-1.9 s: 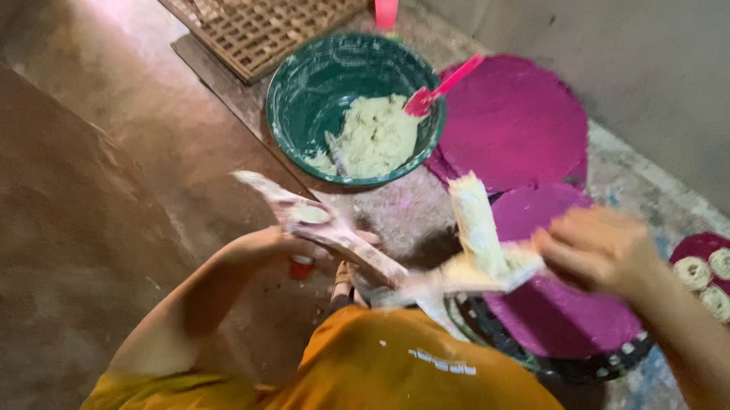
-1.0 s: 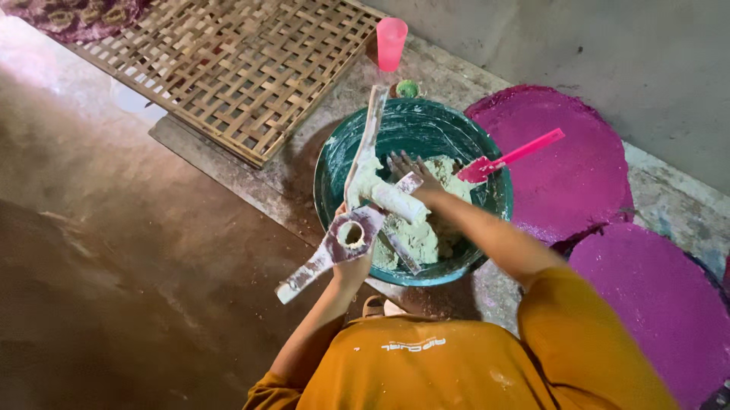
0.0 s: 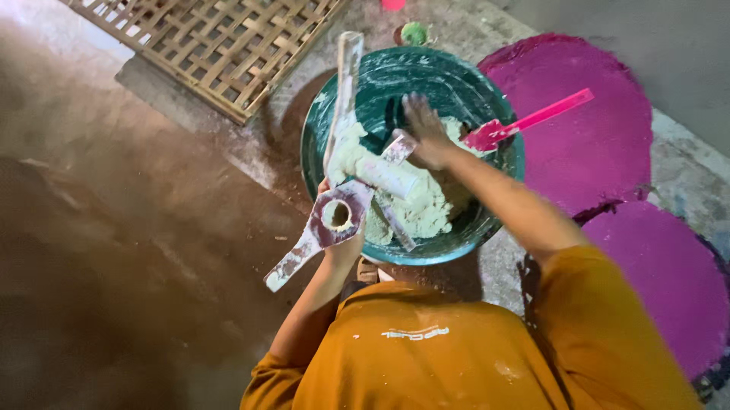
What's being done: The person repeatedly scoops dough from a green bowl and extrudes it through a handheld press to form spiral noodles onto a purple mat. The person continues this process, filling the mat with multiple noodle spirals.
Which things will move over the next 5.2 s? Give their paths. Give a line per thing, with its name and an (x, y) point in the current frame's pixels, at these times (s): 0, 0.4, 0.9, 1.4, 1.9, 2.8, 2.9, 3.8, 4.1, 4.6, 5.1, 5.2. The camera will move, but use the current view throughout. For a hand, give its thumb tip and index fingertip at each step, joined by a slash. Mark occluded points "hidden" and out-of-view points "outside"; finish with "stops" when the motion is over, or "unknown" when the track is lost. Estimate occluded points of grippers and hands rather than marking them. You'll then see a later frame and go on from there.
wooden noodle press: (346, 188) (343, 189) (341, 181) (345, 186) (344, 185) (342, 185) (343, 185) (372, 175) (378, 189) (347, 125) (354, 126) (365, 142)
dough-covered metal knife: (395, 224) (396, 223) (397, 221) (398, 219) (393, 230) hidden hidden (434, 184) (399, 213) (385, 187) (400, 183) (429, 182)
left hand: (365, 200)/(350, 183) (364, 198)/(352, 182) (365, 189)/(346, 169) (369, 193)/(343, 168) (366, 195)/(344, 170) (363, 190)/(340, 167) (364, 191)/(342, 168) (389, 196)/(384, 150) (397, 213)/(398, 174) (357, 145)/(324, 104) (369, 152)/(331, 102) (373, 152)/(341, 101)
right hand: (388, 139)/(397, 96) (405, 221)/(401, 214) (412, 182)/(413, 179) (431, 241)/(420, 228) (424, 241)/(405, 223) (420, 211)/(414, 198) (423, 224)/(415, 211) (469, 189)/(463, 182) (422, 223)/(418, 211) (416, 215)/(403, 185) (439, 207)/(424, 184) (468, 194)/(449, 180)

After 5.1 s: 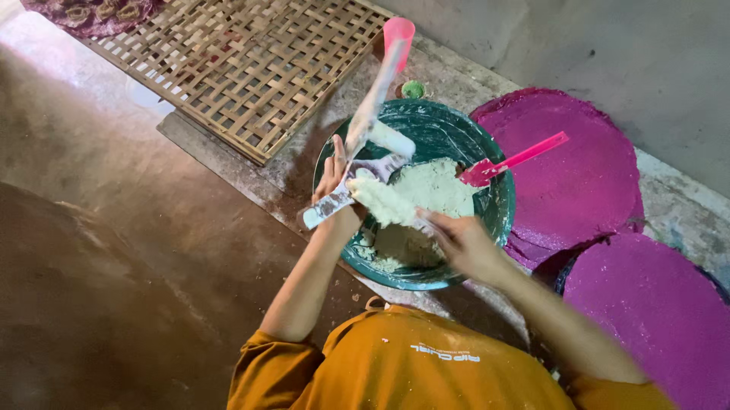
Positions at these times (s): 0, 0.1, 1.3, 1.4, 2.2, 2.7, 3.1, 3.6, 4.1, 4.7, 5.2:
wooden noodle press: (360, 162) (370, 176) (375, 190) (377, 195) (355, 157) (336, 136) (615, 312) outside outside (679, 344) (692, 343)
dough-covered metal knife: (401, 212) (427, 210) (400, 203) (389, 210) (401, 178) (410, 214) (416, 241) stops
left hand: (374, 184)/(341, 142) (377, 185)/(349, 142) (379, 213)/(388, 176) (388, 222)/(395, 180) (365, 182)/(354, 153) (354, 179)/(346, 157) (548, 343)/(563, 310) outside/(729, 392) (674, 319)/outside (630, 250)/(651, 247) (636, 243)/(654, 247)
right hand: (437, 233)/(423, 212) (463, 220)/(445, 209) (446, 222)/(443, 215) (415, 225)/(416, 219) (432, 209)/(418, 190) (422, 232)/(418, 204) outside/(667, 240) outside outside (720, 403)/outside outside

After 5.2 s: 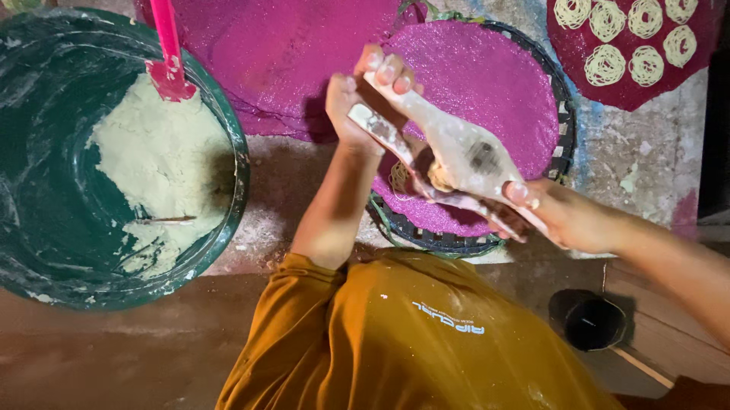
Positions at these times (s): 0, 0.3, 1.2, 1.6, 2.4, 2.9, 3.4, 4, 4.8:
wooden noodle press: (456, 157) (471, 141) (454, 168) (420, 98) (432, 74) (452, 63) (458, 67) (441, 24) (470, 8)
left hand: (355, 74)/(371, 68) (362, 47)/(399, 39) (327, 101)/(400, 62) (308, 24)/(329, 26) (319, 4)/(341, 2) (374, 91)/(370, 59) outside outside (389, 1)/(397, 16)
right hand: (510, 184)/(499, 223) (518, 172)/(509, 198) (509, 183)/(484, 204) (472, 125)/(470, 166) (476, 101)/(474, 126) (486, 95)/(476, 110) (507, 83)/(486, 131) (486, 50)/(489, 91) (506, 37)/(497, 69)

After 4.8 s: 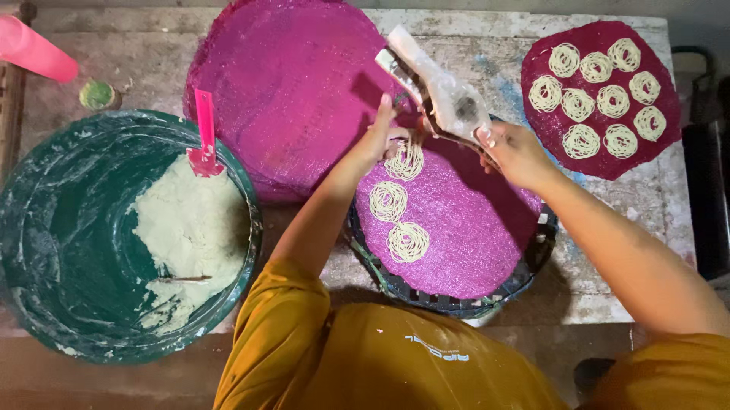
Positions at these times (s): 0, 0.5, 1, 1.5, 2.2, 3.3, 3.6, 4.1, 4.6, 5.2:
wooden noodle press: (451, 105) (471, 224) (479, 256) (490, 252) (523, 222) (455, 190) (478, 187) (499, 178) (447, 230) outside
left hand: (385, 99)/(394, 106) (375, 154)/(420, 154) (402, 182)/(427, 205) (409, 180)/(432, 202) (452, 239)/(451, 212) (380, 128)/(400, 146) (396, 122)/(417, 143) (443, 164)/(452, 168) (443, 249)/(449, 231) outside
right hand: (481, 128)/(479, 151) (520, 230)/(503, 269) (518, 277)/(523, 307) (528, 273)/(529, 287) (550, 258)/(549, 276) (494, 210)/(497, 215) (515, 207)/(521, 211) (532, 209)/(531, 222) (514, 294)/(521, 265) outside

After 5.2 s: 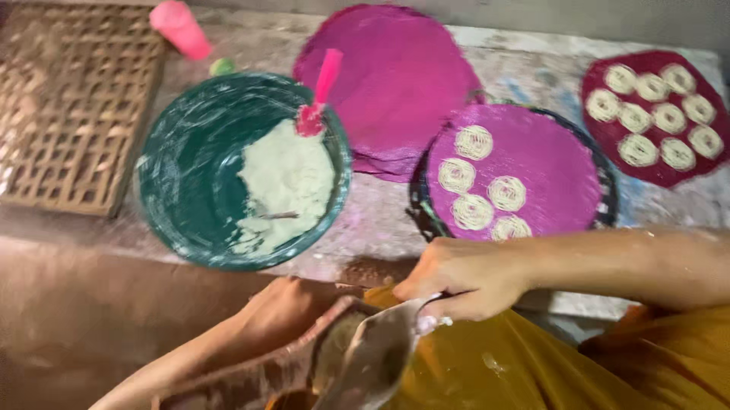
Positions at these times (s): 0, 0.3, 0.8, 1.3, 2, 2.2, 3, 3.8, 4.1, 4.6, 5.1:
wooden noodle press: (348, 359) (250, 258) (161, 209) (173, 211) (150, 203) (169, 198) (185, 178) (215, 179) (225, 201) (212, 200) (137, 181)
dough-covered metal knife: (275, 216) (275, 216) (258, 210) (267, 218) (281, 230) (274, 200) (237, 189) (275, 180) (252, 210) (246, 208) (243, 203)
left hand: (346, 303)/(358, 303) (200, 278)/(226, 261) (182, 216)/(157, 205) (191, 214)/(168, 200) (169, 207)/(142, 191) (188, 210)/(149, 184) (201, 187)/(164, 166) (224, 190)/(171, 154) (240, 217)/(226, 185) (225, 210)/(207, 178) (164, 192)/(101, 163)
right hand: (428, 324)/(434, 311) (352, 187)/(344, 186) (272, 219)/(273, 209) (273, 199)/(277, 194) (290, 229)/(288, 223) (290, 191)/(289, 194) (252, 202)/(226, 184) (263, 179)/(263, 177) (253, 206)/(246, 203) (244, 207)/(235, 199) (262, 214)/(226, 197)

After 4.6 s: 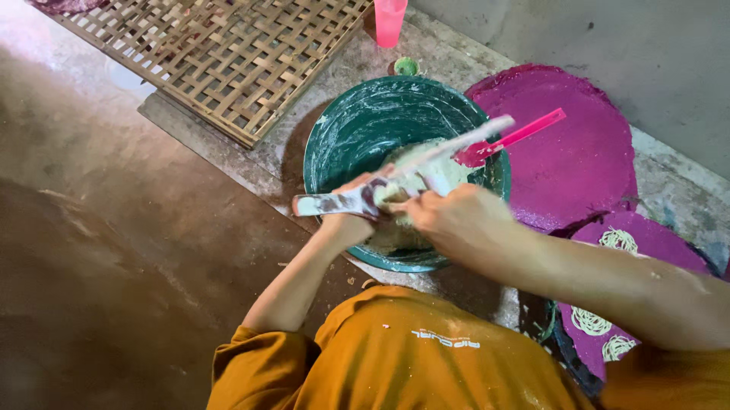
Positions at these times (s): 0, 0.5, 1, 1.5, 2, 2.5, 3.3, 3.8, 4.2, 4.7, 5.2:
wooden noodle press: (382, 188) (345, 144) (318, 107) (629, 323) (686, 388) outside (708, 379) (674, 349) (687, 349) (690, 350) (704, 351)
dough-covered metal knife: (397, 207) (381, 196) (387, 194) (374, 199) stops
purple mat on a round black steamer tray: hidden hidden hidden (693, 336) (693, 336) (646, 311) (642, 302) stops
left hand: (386, 202)/(392, 167) (357, 164)/(331, 116) (336, 142)/(326, 125) (554, 332)/(590, 299) outside/(669, 393) (574, 309)/(560, 258) (666, 258)/(712, 268) (642, 253)/(655, 260) (649, 246)/(662, 258) (653, 245)/(687, 274) (592, 334)/(614, 303)
right hand: (437, 218)/(431, 206) (424, 224)/(405, 195) (422, 227)/(405, 215) outside/(712, 240) outside outside outside (700, 407)/outside (709, 400)/outside (720, 403)/(679, 407) outside/(686, 405)

